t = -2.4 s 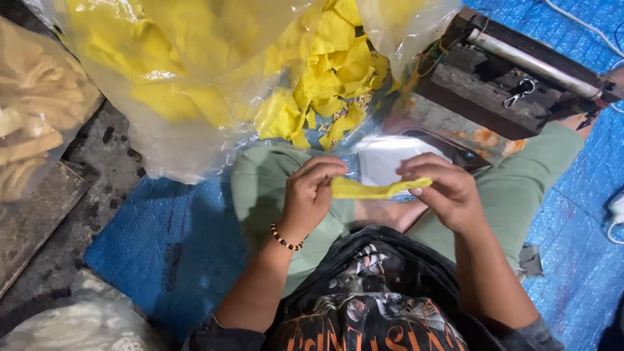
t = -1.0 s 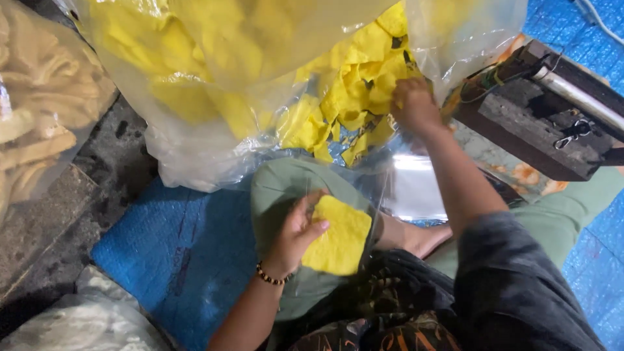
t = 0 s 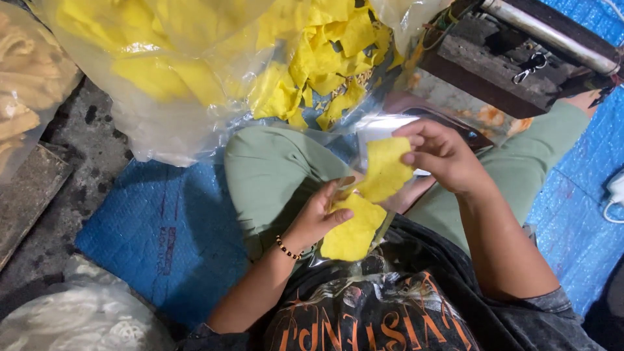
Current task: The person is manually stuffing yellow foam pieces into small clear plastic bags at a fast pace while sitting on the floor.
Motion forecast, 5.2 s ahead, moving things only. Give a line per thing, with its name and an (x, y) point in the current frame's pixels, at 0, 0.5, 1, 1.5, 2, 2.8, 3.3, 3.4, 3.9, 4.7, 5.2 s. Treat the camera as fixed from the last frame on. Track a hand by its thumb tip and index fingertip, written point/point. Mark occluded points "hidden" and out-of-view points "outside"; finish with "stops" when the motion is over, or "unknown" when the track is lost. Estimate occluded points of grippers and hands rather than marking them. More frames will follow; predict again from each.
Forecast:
small clear plastic bag: (353, 220) (357, 226) (363, 217) (384, 216) (405, 187) (434, 177) (492, 113) (490, 111) (492, 111) (451, 183) (432, 203)
flat yellow piece: (387, 169) (395, 200) (363, 217) (380, 223) (395, 195) (431, 177) (486, 120) (483, 117) (485, 117) (446, 188) (428, 208)
left hand: (352, 211)/(350, 177) (360, 227)/(360, 182) (364, 199)/(363, 176) (380, 207)/(389, 166) (366, 182)/(371, 173) (396, 163)/(405, 156) (495, 45)/(490, 49) (492, 41)/(486, 45) (493, 39)/(487, 43) (410, 127)/(413, 130) (415, 161)/(405, 148)
right hand: (406, 159)/(399, 132) (414, 179)/(404, 165) (395, 183)/(383, 184) (435, 166)/(433, 157) (457, 182)/(453, 171) (468, 197)/(474, 195) (575, 90)/(573, 94) (570, 91)/(566, 95) (573, 92)/(568, 93) (557, 178)/(537, 176) (432, 233)/(450, 195)

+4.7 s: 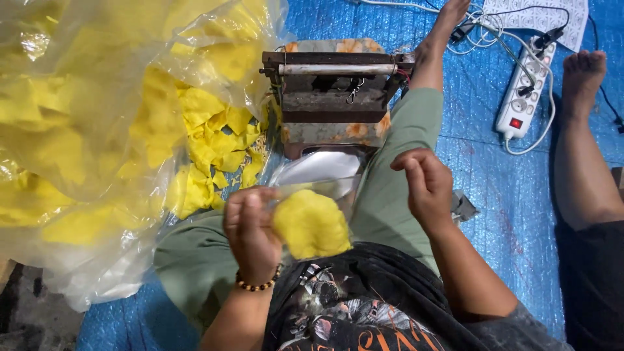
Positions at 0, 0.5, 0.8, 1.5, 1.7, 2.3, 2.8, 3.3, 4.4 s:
small clear plastic bag: (314, 218) (311, 241) (349, 242) hidden hidden hidden hidden hidden hidden
flat yellow piece: (312, 224) (310, 246) (351, 244) hidden hidden hidden hidden hidden hidden
small clear plastic bag: hidden hidden hidden hidden hidden (292, 186) (290, 190) (310, 209) (302, 247)
left hand: (253, 197)/(262, 195) (271, 220)/(271, 207) (250, 220)/(259, 204) (310, 216)/(299, 194) (311, 212)/(301, 192) (298, 198)/(290, 179) (288, 202)/(289, 185) (301, 221)/(295, 196) (296, 238)/(301, 223)
right hand: (397, 168)/(387, 172) (324, 265)/(323, 226) (366, 219)/(357, 209) (367, 201)/(361, 188) (363, 202)/(357, 191) (368, 343)/(352, 335) (348, 301)/(348, 300) (350, 230)/(343, 209) (311, 244)/(298, 214)

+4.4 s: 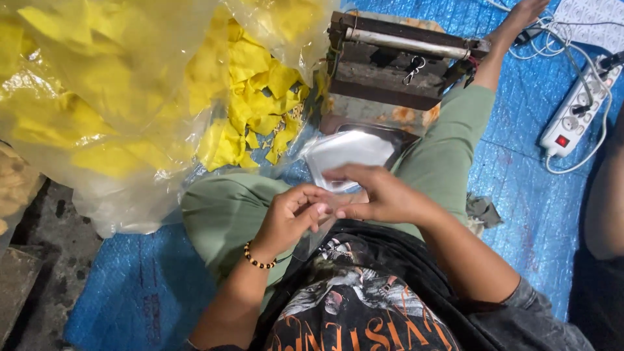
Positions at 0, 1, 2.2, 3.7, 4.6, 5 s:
small clear plastic bag: (327, 216) (261, 217) (238, 214) (294, 204) (300, 205) (317, 181)
curled yellow piece: hidden hidden (241, 116) (299, 191) (303, 196) (323, 172)
left hand: (321, 207)/(328, 193) (253, 212)/(239, 193) (223, 220)/(219, 197) unknown
right hand: (338, 214)/(330, 182) (477, 185)/(492, 180) (253, 126)/(246, 103) (320, 203)/(314, 202) (321, 209)/(317, 207) (345, 186)/(340, 184)

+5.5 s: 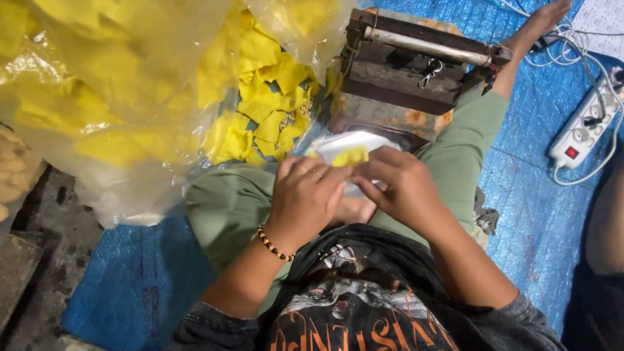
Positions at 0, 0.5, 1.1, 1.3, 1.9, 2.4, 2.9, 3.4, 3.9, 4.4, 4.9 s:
small clear plastic bag: (336, 171) (336, 203) (332, 205) (336, 205) (332, 205) (331, 213) (352, 189) (327, 188) (301, 215) (254, 237) (274, 221)
curled yellow piece: (343, 157) (388, 131) (369, 153) (373, 151) (374, 182) (357, 219) (358, 180) (322, 181) (303, 216) (254, 241) (273, 227)
broad yellow piece: hidden hidden hidden hidden hidden hidden hidden hidden (196, 134) (205, 140) (238, 113)
left hand: (347, 185)/(347, 169) (321, 191)/(320, 187) (312, 189)/(307, 175) (300, 183)/(308, 176) (301, 206)/(313, 178) (314, 194)/(315, 200) (327, 196)/(328, 164) (324, 202)/(323, 160) (307, 226)/(300, 191) (252, 240)/(272, 214) (263, 214)/(284, 203)
right hand: (355, 178)/(358, 174) (398, 156)/(398, 146) (412, 164)/(409, 154) (418, 161)/(415, 152) (416, 183)/(410, 175) (399, 209)/(393, 205) (383, 194)/(376, 191) (346, 213)/(343, 196) (304, 116)/(305, 120) (242, 143)/(243, 130) (287, 109)/(285, 101)

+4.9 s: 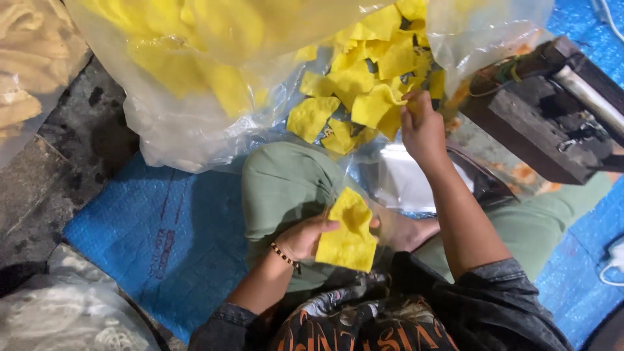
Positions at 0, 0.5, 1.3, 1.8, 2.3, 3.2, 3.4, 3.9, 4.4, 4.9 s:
small clear plastic bag: (351, 226) (384, 255) (418, 303) (416, 298) (453, 316) (446, 308) (461, 277) (480, 259) (475, 248) (488, 243)
curled yellow piece: (348, 232) (383, 254) (407, 310) (390, 307) hidden hidden hidden hidden hidden hidden
broad yellow piece: (380, 107) (480, 224) outside outside outside (527, 347) (557, 335) (598, 346) (566, 316) (583, 314)
left hand: (344, 216)/(364, 211) (380, 239)/(399, 221) (422, 296)/(439, 272) (425, 278)/(433, 251) (459, 265)/(475, 248) (441, 285)/(468, 249) (455, 286)/(475, 228) (473, 282)/(491, 227) (467, 247)/(484, 212) (450, 222)/(447, 224)
right hand: (403, 110)/(405, 100) (496, 210)/(494, 199) (531, 295)/(526, 282) (524, 322)/(489, 292) (501, 295)/(497, 290) (587, 278)/(614, 260) (536, 303)/(536, 259) (552, 258)/(568, 230) (525, 240)/(521, 234) (544, 247)/(554, 254)

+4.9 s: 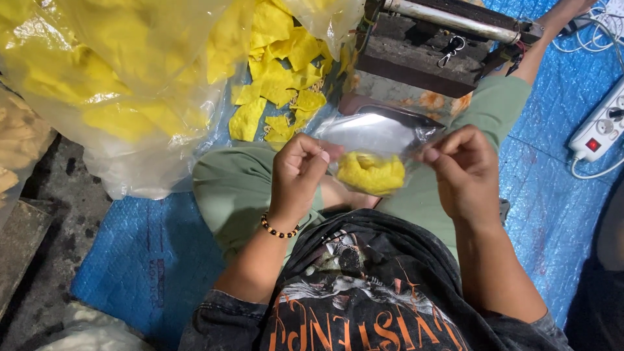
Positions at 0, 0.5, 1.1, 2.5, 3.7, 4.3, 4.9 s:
small clear plastic bag: (372, 162) (395, 153) (432, 88) (367, 159) hidden hidden hidden
broad yellow piece: (371, 173) (395, 153) (425, 96) (364, 164) hidden hidden hidden
left hand: (326, 153)/(325, 156) (351, 140)/(357, 129) (410, 30)/(409, 34) (315, 117)/(324, 121) (355, 165)/(348, 140) (346, 151)/(343, 133) (331, 160)/(330, 148)
right hand: (429, 149)/(439, 153) (439, 166)/(445, 160) (494, 55)/(492, 60) (455, 149)/(441, 144) (531, 176)/(535, 162) (473, 229)/(485, 225) (489, 149)/(493, 138)

